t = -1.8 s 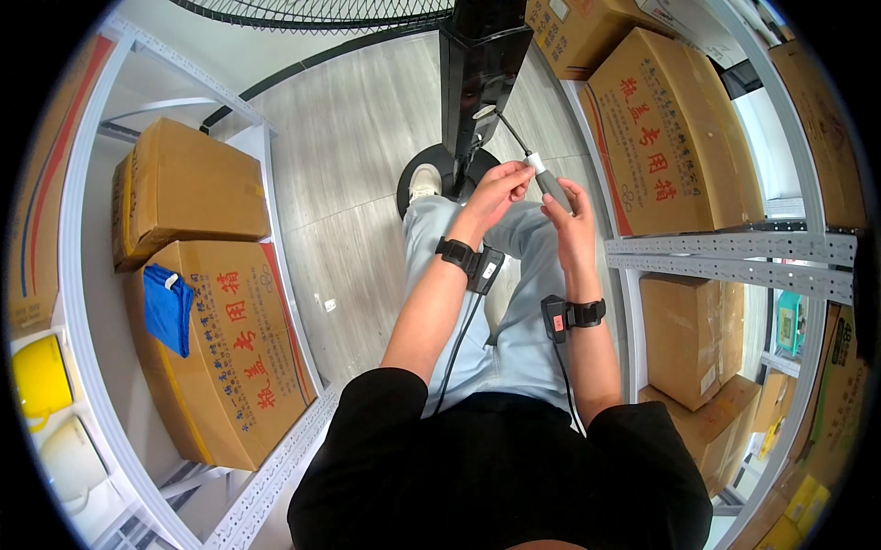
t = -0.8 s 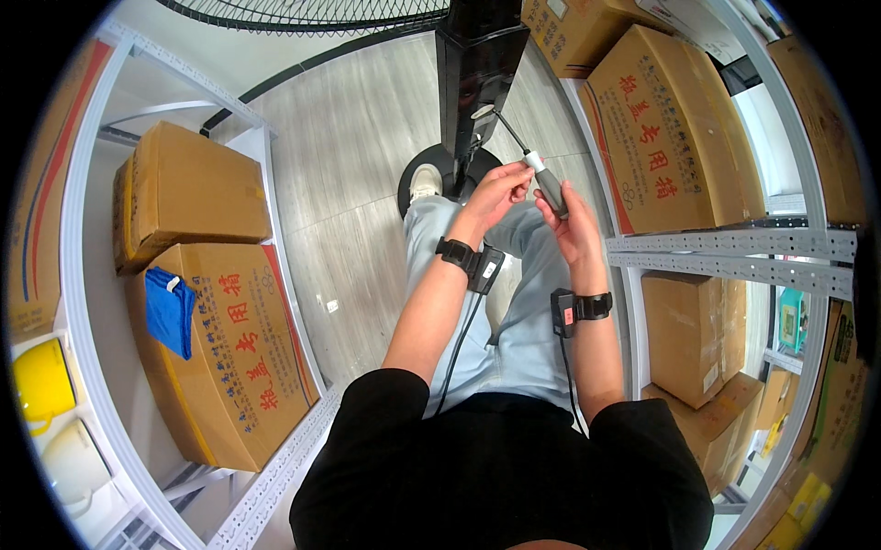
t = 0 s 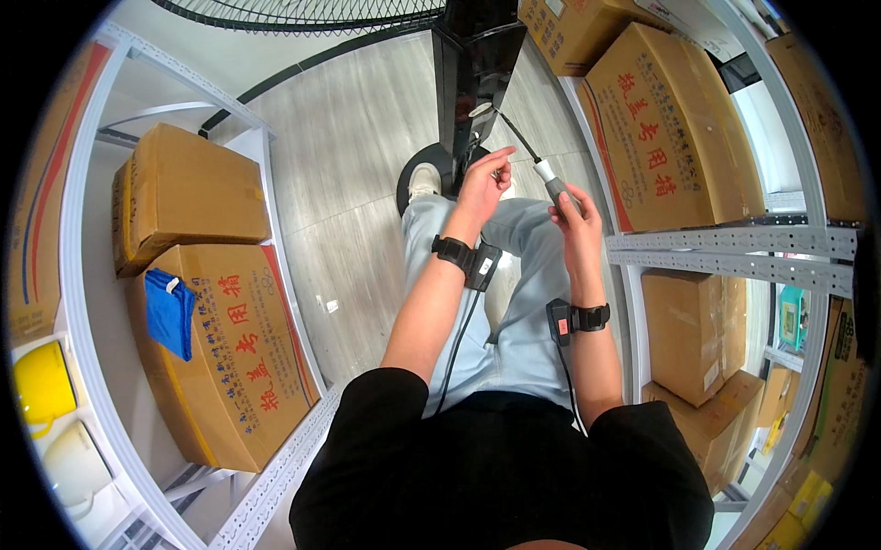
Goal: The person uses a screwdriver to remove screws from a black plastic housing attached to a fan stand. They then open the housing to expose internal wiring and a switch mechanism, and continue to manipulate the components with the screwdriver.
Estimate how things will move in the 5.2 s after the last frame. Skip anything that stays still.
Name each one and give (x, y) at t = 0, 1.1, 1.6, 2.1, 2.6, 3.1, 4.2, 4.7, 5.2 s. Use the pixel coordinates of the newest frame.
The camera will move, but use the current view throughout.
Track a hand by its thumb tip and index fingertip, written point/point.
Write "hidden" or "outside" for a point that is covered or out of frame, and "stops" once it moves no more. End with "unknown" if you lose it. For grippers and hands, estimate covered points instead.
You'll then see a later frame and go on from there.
screwdriver with gray and white handle: (549, 179) (510, 206) (496, 204) (494, 204) (491, 206) (495, 204) stops
left hand: (503, 157)/(515, 151) (449, 166)/(457, 163) (467, 161)/(468, 164) (467, 159)/(467, 163) (467, 157)/(468, 162) (475, 161)/(473, 166) stops
right hand: (563, 194)/(561, 185) (522, 211)/(522, 208) (510, 213)/(502, 214) (496, 218)/(499, 212) (511, 208)/(492, 220) (510, 211)/(500, 215) (512, 215)/(501, 219) (516, 212)/(508, 214) (514, 215)/(510, 214)

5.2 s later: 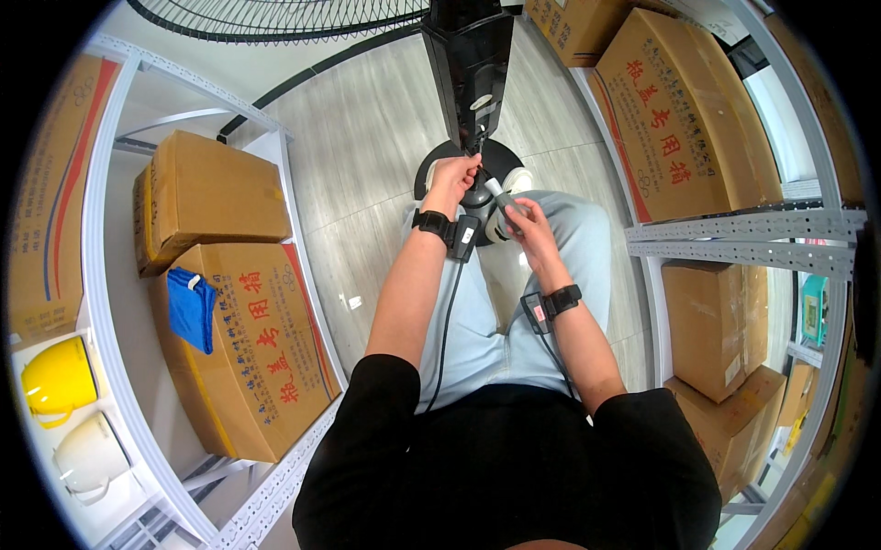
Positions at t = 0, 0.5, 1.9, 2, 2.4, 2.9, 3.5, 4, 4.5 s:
left hand: (480, 156)/(477, 160) (478, 155)/(478, 161) (481, 154)/(477, 160) (482, 156)/(478, 161) (478, 158)/(476, 161) (468, 160)/(470, 156) (462, 156)/(467, 154) (464, 155)/(468, 158) (476, 157)/(475, 162)

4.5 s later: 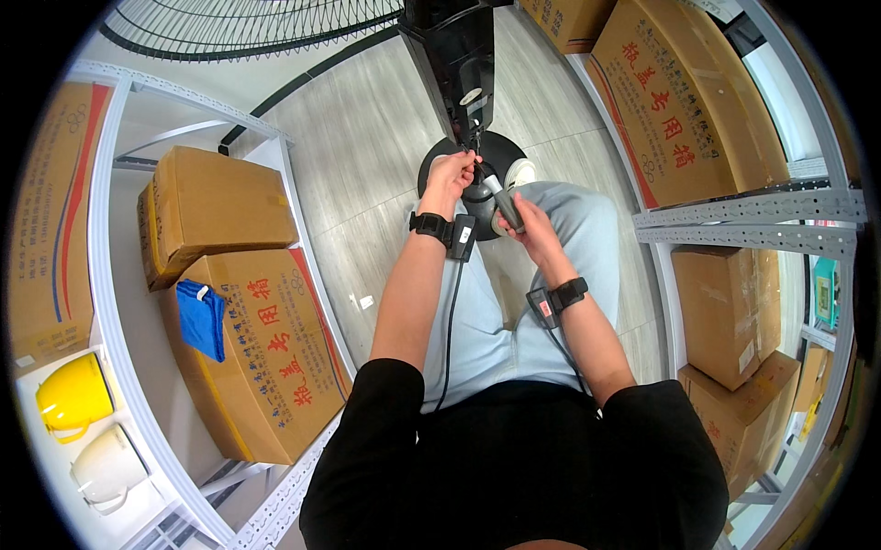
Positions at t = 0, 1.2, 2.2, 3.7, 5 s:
screwdriver with gray and white handle: (498, 194) (501, 194) (533, 181) (514, 168) (504, 161)
left hand: (475, 149)/(474, 154) (475, 153)/(475, 153) (464, 150)/(470, 149) (492, 142)/(499, 146) (488, 134)/(491, 141)
right hand: (511, 198)/(504, 197) (509, 201)/(502, 197) (541, 186)/(536, 183) (528, 165)/(517, 170) (521, 166)/(511, 173)

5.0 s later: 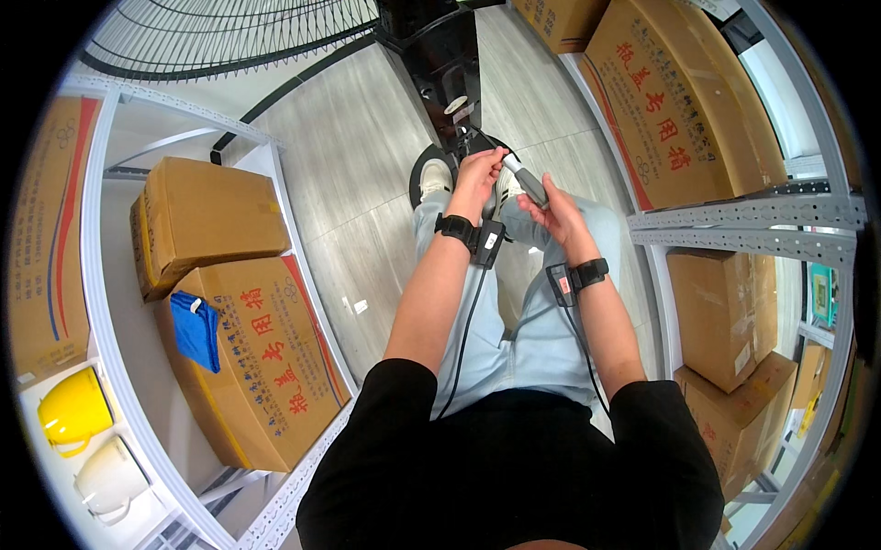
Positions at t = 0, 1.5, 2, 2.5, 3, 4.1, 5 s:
screwdriver with gray and white handle: (520, 172) (517, 167) (515, 165) (513, 163) (510, 162) stops
left hand: (504, 144)/(506, 151) (496, 139)/(495, 143) (494, 135)/(497, 143) (492, 134)/(497, 140) (492, 132)/(499, 138) (491, 129)/(495, 133) (490, 126)/(491, 127)
right hand: (537, 176)/(527, 183) (528, 171)/(527, 169) (528, 168)/(524, 165) (527, 164)/(522, 164) (527, 163)/(520, 162) stops

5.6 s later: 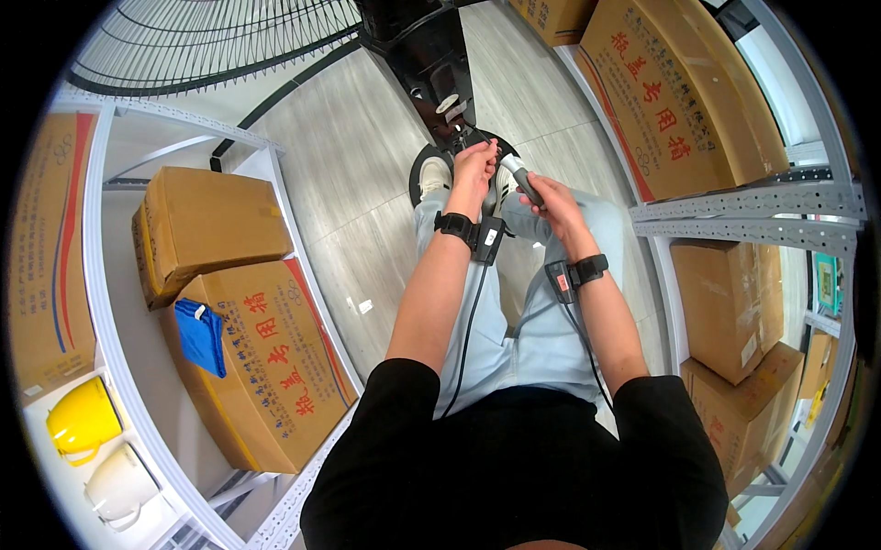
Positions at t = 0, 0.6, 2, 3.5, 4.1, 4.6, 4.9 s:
screwdriver with gray and white handle: (518, 172) (539, 182) (560, 172) (567, 197) (564, 198) stops
black plastic switch housing cover: (394, 85) (394, 85) (394, 85) (394, 85) (394, 85) (439, 98) (442, 91)
small silver screws: hidden (477, 154) (255, 368) (248, 416) hidden hidden hidden
left hand: (495, 143)/(495, 141) (474, 133)/(482, 133) (245, 361)/(244, 354) (254, 414)/(240, 407) (317, 240)/(311, 231) (425, 103)/(465, 102) (439, 103)/(468, 100)
right hand: (527, 177)/(523, 176) (543, 194)/(546, 183) (571, 177)/(557, 178) (580, 196)/(567, 200) (577, 200)/(562, 209) stops

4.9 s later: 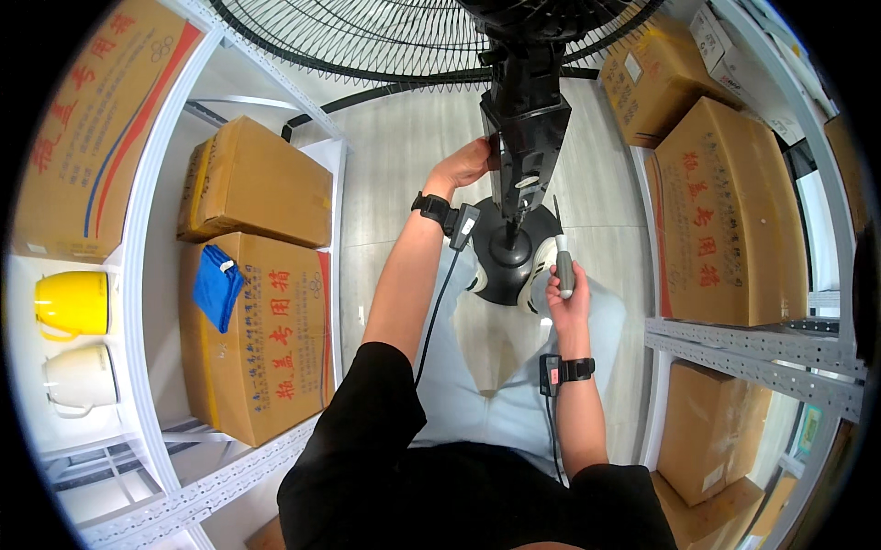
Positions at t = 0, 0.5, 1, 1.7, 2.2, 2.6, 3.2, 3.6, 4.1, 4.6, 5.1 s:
screwdriver with gray and white handle: (563, 253) (561, 250) (563, 247) (585, 247) (517, 276) (490, 272) (477, 278) (475, 278) (473, 279) (468, 277) (461, 266)
black plastic switch housing cover: (491, 148) (489, 148) (495, 140) (412, 170) (421, 228) (431, 243) stops
left hand: (489, 137)/(516, 139) (491, 134)/(513, 138) (513, 136)/(517, 137) (401, 185)/(419, 162) (385, 201)/(425, 195) (402, 215)/(438, 211) (403, 221)/(434, 211) (404, 220)/(434, 210) (405, 220)/(436, 209) (409, 221)/(436, 210) (415, 222)/(438, 213)
right hand: (576, 262)/(562, 262) (573, 258)/(560, 256) (575, 257)/(561, 255) (596, 263)/(584, 258) (526, 289)/(530, 273) (500, 288)/(506, 268) (485, 290)/(493, 270) (483, 292)/(492, 271) (479, 293)/(489, 271) (475, 291)/(484, 267) (477, 266)/(490, 261)

